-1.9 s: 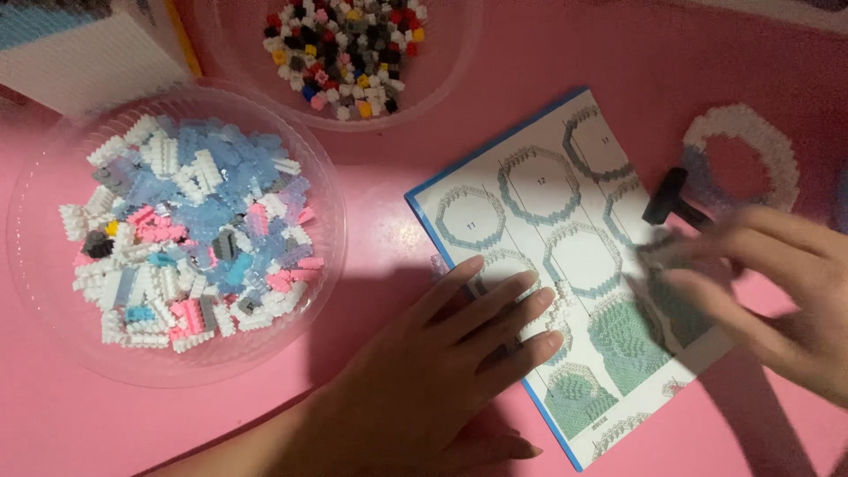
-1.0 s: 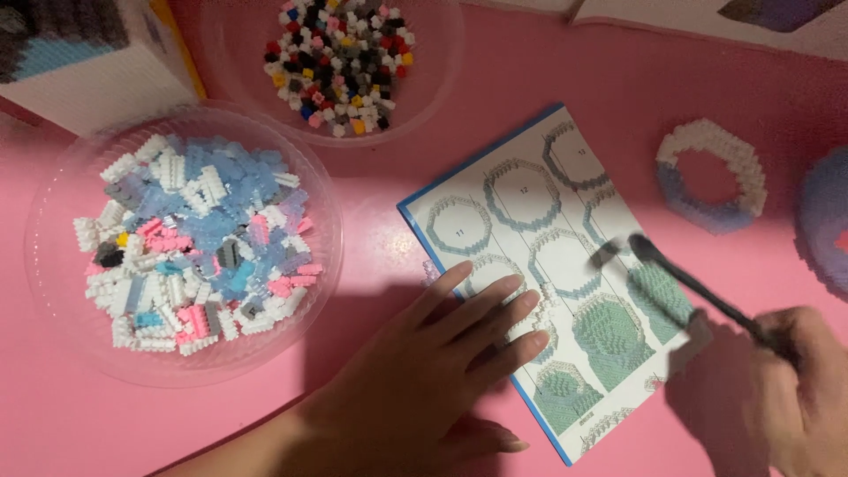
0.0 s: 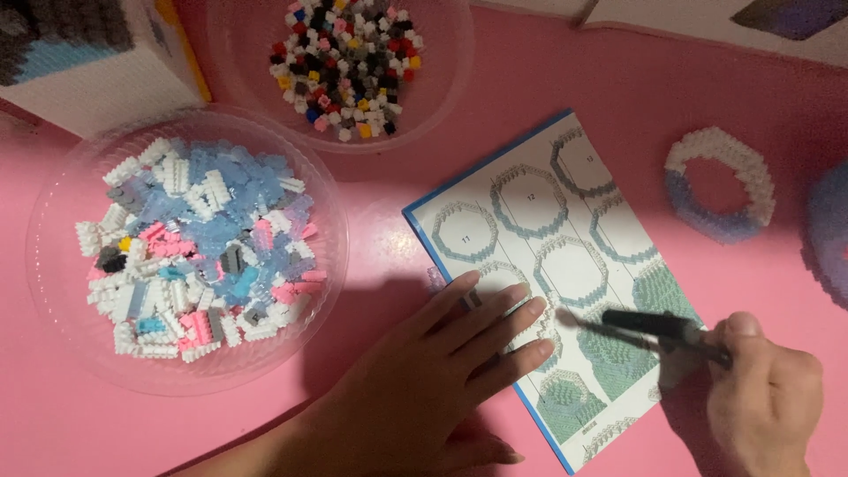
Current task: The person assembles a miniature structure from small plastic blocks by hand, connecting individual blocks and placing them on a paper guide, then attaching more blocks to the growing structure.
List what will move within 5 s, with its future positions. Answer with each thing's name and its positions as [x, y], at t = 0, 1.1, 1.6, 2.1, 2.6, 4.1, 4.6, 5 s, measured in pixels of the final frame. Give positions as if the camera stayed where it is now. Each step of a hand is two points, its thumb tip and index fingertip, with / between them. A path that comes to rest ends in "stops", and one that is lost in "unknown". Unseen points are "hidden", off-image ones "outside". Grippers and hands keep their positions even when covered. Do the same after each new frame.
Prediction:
small black toy hammer: [673, 331] [732, 280] [709, 291] [714, 295] [719, 296] [743, 287] stops
left hand: [519, 463]/[548, 350] [530, 411]/[550, 334] [511, 369]/[516, 353] [563, 470]/[554, 402] [528, 444]/[579, 378] [547, 392]/[515, 239] [543, 381]/[514, 238] [532, 366]/[513, 238]
right hand: [732, 322]/[723, 386] [775, 331]/[750, 357] [722, 330]/[745, 342] [726, 336]/[744, 342] [732, 337]/[748, 342] [547, 294]/[595, 288] [568, 264]/[594, 285] [568, 262]/[597, 284]

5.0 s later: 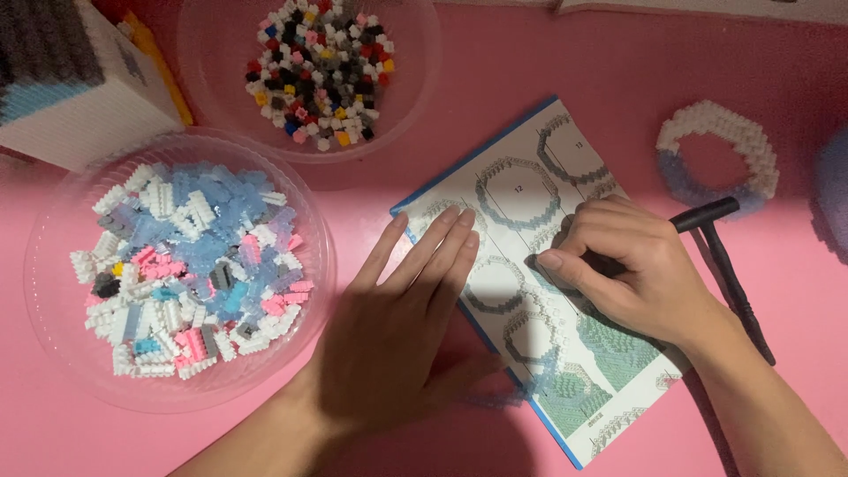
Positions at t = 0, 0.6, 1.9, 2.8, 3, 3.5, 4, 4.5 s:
long white block: hidden hidden hidden [649, 156] [698, 130] [621, 159] [634, 147] [604, 163]
left hand: [504, 365]/[474, 237] [518, 369]/[481, 242] outside/[438, 356] [220, 383]/[154, 350] [225, 382]/[167, 336] [179, 328]/[153, 319] [219, 322]/[229, 314] [405, 359]/[431, 362]
right hand: [537, 257]/[570, 277] [556, 247]/[562, 259] [229, 319]/[246, 299] [651, 166]/[683, 150] [712, 131]/[736, 124] [630, 158]/[640, 165] [638, 150]/[655, 152] [611, 166]/[621, 161]

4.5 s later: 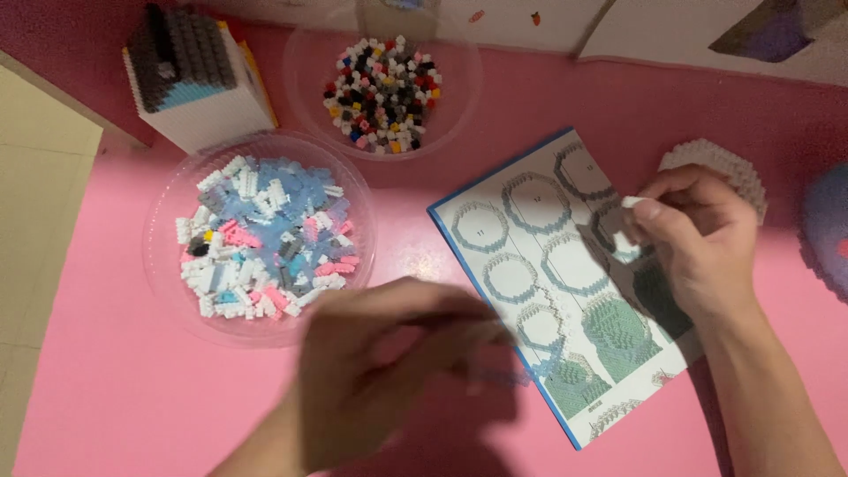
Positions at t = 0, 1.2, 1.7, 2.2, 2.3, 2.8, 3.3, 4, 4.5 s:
long white block: [632, 203] [602, 199] [593, 203] [588, 205] [587, 205] [584, 202] [592, 198] [604, 192] [590, 196]
left hand: [484, 329]/[498, 338] [596, 176]/[590, 201] [594, 180]/[588, 200] [592, 180]/[587, 204] [590, 179]/[583, 204] [593, 175]/[584, 206] [586, 184]/[591, 193] [588, 180]/[592, 194] [370, 113]/[319, 133]
right hand: [639, 206]/[647, 203] [609, 203]/[611, 194] [601, 205]/[605, 199] [597, 205]/[599, 198] [597, 206]/[599, 200] [593, 201]/[596, 198] [597, 196]/[607, 191] [586, 196]/[597, 183] [581, 197]/[586, 194]

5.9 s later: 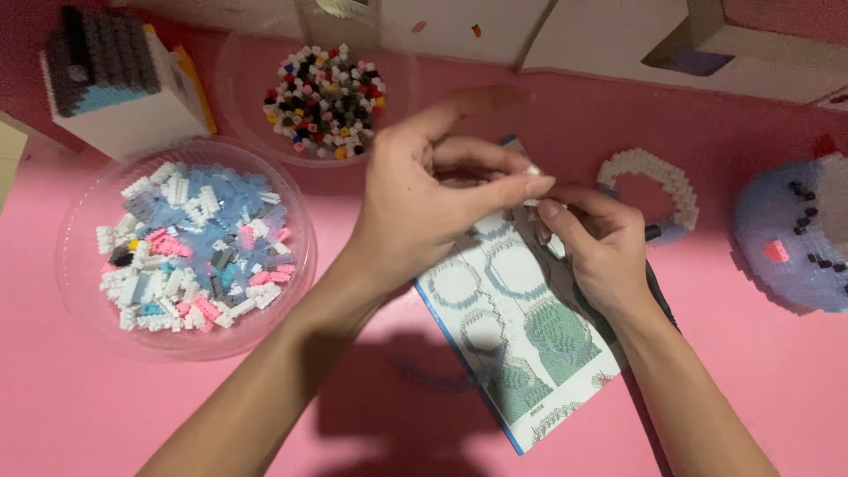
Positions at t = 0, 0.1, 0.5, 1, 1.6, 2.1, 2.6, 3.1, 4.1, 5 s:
long white block: [554, 205] [554, 207] [565, 208] [564, 220] [561, 230] [547, 221] [553, 210] [551, 212] [558, 213] [545, 206]
long white block: [533, 203] [533, 204] [540, 203] [546, 214] [549, 223] [538, 219] [544, 207] [541, 210] [536, 210] [538, 200]
tiny white block: [533, 172] [525, 181] [533, 199] hidden hidden [534, 218] [540, 206] [536, 210] [533, 208] [534, 197]
left hand: [544, 186]/[522, 106] [538, 191]/[535, 171] [527, 197]/[530, 187] [537, 206]/[538, 196] [543, 214]/[523, 164] [532, 214]/[526, 198] [529, 204]/[526, 195] [531, 205]/[530, 197] [533, 202]/[525, 198] [508, 167]/[515, 159]
right hand: [543, 204]/[535, 201] [543, 207]/[535, 204] [546, 206]/[543, 201] [539, 221]/[548, 211] [526, 225]/[540, 214] [531, 221]/[541, 213] [556, 211]/[554, 203] [552, 212]/[553, 205] [542, 211]/[547, 206] [546, 206]/[552, 194]

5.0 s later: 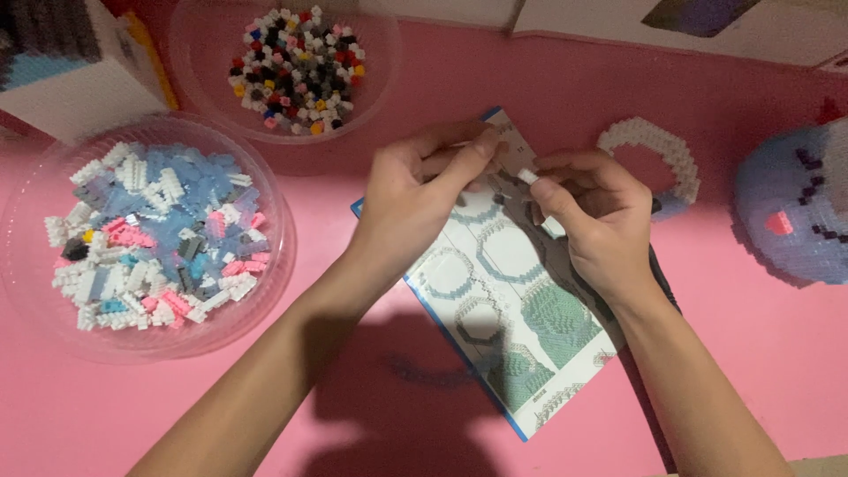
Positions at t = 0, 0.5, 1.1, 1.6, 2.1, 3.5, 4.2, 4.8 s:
curved blue and white block chain: [493, 355] [492, 366] [449, 390] [451, 380] [409, 408] [396, 407] [390, 400] [401, 401]
long white block: [534, 183] [505, 208] [485, 260] [501, 260] [480, 287] [446, 336] [450, 332] [448, 329]
long white block: [526, 176] [499, 204] [483, 240] [489, 242] [466, 269] [441, 309] stops
tiny white block: [522, 174] [496, 203] [489, 220] [483, 234] [460, 262] [438, 298] stops
left hand: [492, 141]/[500, 132] [455, 407]/[451, 380] [377, 409]/[399, 369] [452, 452]/[452, 386] [381, 395]/[382, 335] [438, 409]/[428, 356] [434, 408]/[422, 356] [447, 411]/[429, 360]
right hand: [535, 183]/[541, 170] [515, 208]/[505, 193] [477, 284]/[484, 229] [510, 282]/[489, 235] [478, 314]/[467, 265] [456, 354]/[435, 294] stops

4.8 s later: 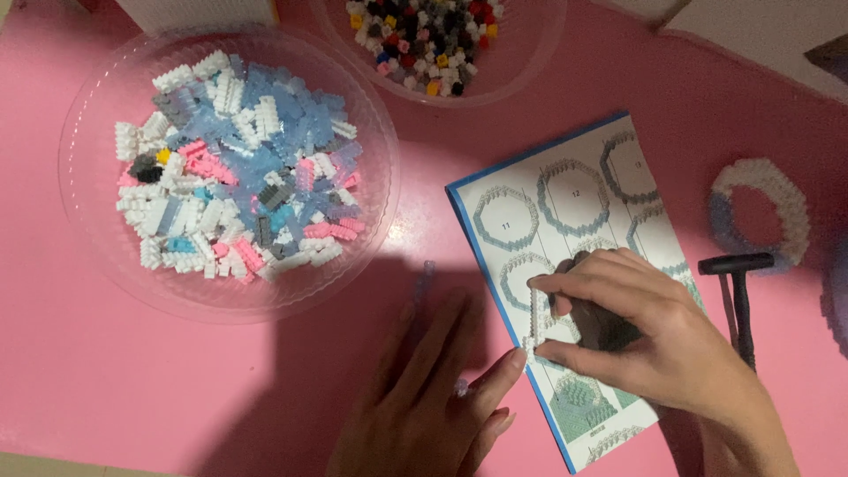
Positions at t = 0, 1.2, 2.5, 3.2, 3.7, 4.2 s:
curved blue and white block chain: [462, 387] [463, 409] outside [728, 469] [672, 381] [680, 263]
long white block: [538, 326] [531, 325] [553, 356] hidden hidden [611, 248]
long white block: [537, 301] [532, 303] [536, 338] [626, 309] [606, 284] [587, 261]
tiny white block: [534, 289] hidden [509, 310] [593, 285] [572, 272] [553, 261]
right hand: [536, 354]/[528, 288] [528, 346]/[539, 292] [525, 338]/[542, 342] [627, 319]/[646, 300] [576, 257]/[597, 245] [608, 314]/[643, 279]

